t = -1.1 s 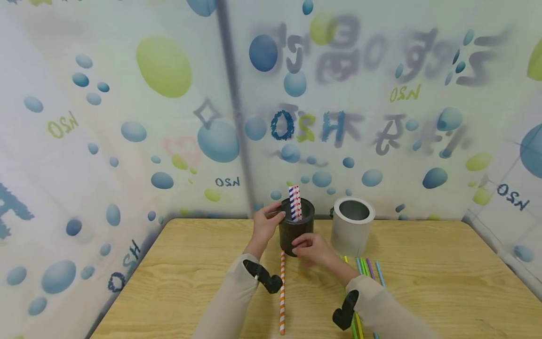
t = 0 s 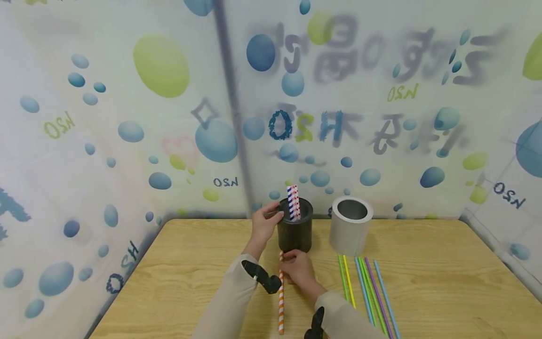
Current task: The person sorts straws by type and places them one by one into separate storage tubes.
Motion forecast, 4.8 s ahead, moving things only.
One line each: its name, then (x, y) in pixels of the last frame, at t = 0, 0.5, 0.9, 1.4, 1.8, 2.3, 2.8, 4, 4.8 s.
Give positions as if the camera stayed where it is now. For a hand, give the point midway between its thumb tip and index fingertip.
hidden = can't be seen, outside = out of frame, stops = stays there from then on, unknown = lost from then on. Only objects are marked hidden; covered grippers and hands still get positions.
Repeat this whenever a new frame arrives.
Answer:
orange and white striped straw: (281, 292) (281, 292) (284, 293) (285, 294) (289, 291) (290, 288) (295, 281) (310, 243) (312, 203)
right hand: (276, 262) (276, 264) (275, 266) (277, 266) (278, 264) (276, 259) (282, 251) (301, 215) (305, 176)

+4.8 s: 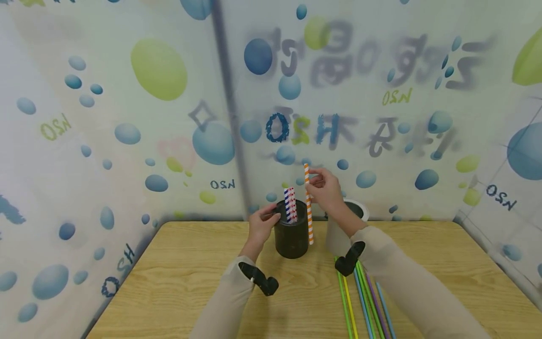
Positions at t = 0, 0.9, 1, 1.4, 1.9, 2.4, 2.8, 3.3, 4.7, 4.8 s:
orange and white striped straw: (308, 204) (300, 178) (300, 178) (302, 187) (300, 195) (299, 200) (297, 203) (296, 204) (304, 202) (304, 202)
left hand: (273, 209) (273, 209) (273, 209) (273, 209) (273, 209) (273, 209) (273, 208) (273, 209) (276, 196) (282, 195)
right hand: (302, 177) (297, 153) (298, 154) (299, 163) (296, 181) (295, 192) (294, 197) (293, 200) (313, 193) (318, 193)

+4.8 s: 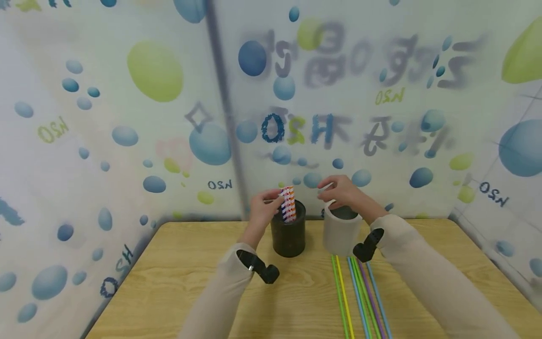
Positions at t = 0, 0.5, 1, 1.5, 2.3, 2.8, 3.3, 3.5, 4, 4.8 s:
left hand: (278, 195) (309, 196) (323, 203) (329, 207) stops
right hand: (313, 192) (342, 197) (364, 208) (372, 229) (368, 260) (366, 265) (365, 267) (365, 267) (366, 267) (369, 259)

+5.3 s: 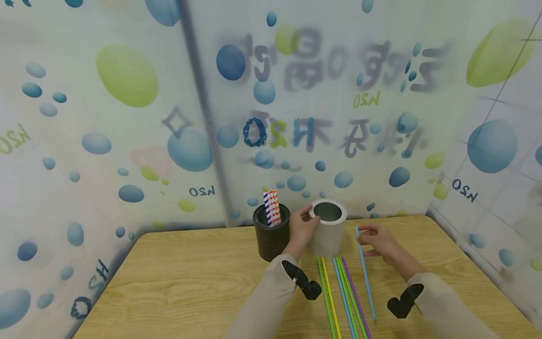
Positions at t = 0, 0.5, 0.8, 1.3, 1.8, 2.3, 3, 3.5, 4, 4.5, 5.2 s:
light blue straw: (366, 273) (357, 244) (349, 226) (342, 205) (335, 183) (329, 188) (324, 202) stops
right hand: (353, 233) (348, 205) (341, 190) (336, 168) (333, 149) (325, 157) (319, 188) (314, 195) (314, 197) (315, 196) (321, 193)

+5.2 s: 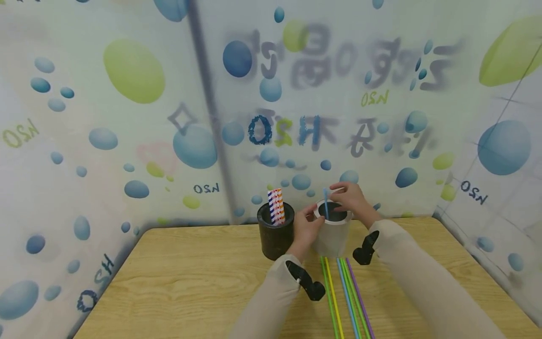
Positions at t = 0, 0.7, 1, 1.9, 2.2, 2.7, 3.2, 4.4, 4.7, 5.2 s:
purple straw: (360, 298) (360, 298) (360, 298) (360, 298) (360, 298) (362, 298) (361, 298) (369, 293) (369, 286) (366, 262)
right hand: (326, 192) (345, 208) (350, 224) (347, 261) (346, 262) (345, 263) (346, 263) (351, 254) (350, 244) (352, 219)

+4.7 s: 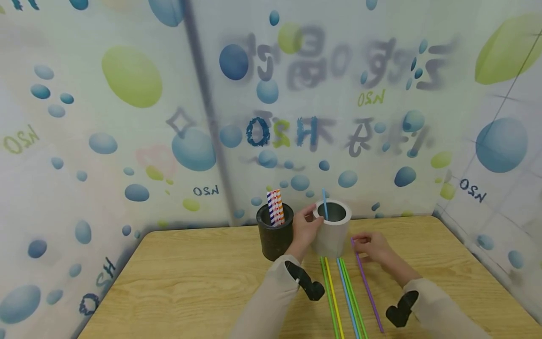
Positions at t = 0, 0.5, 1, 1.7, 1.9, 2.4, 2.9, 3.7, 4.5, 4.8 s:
purple straw: (368, 285) (364, 261) (354, 229) (345, 192) (342, 185) (336, 183) (335, 196) (329, 203) stops
right hand: (349, 244) (350, 219) (344, 191) (334, 158) (332, 151) (330, 151) (330, 171) (323, 189) stops

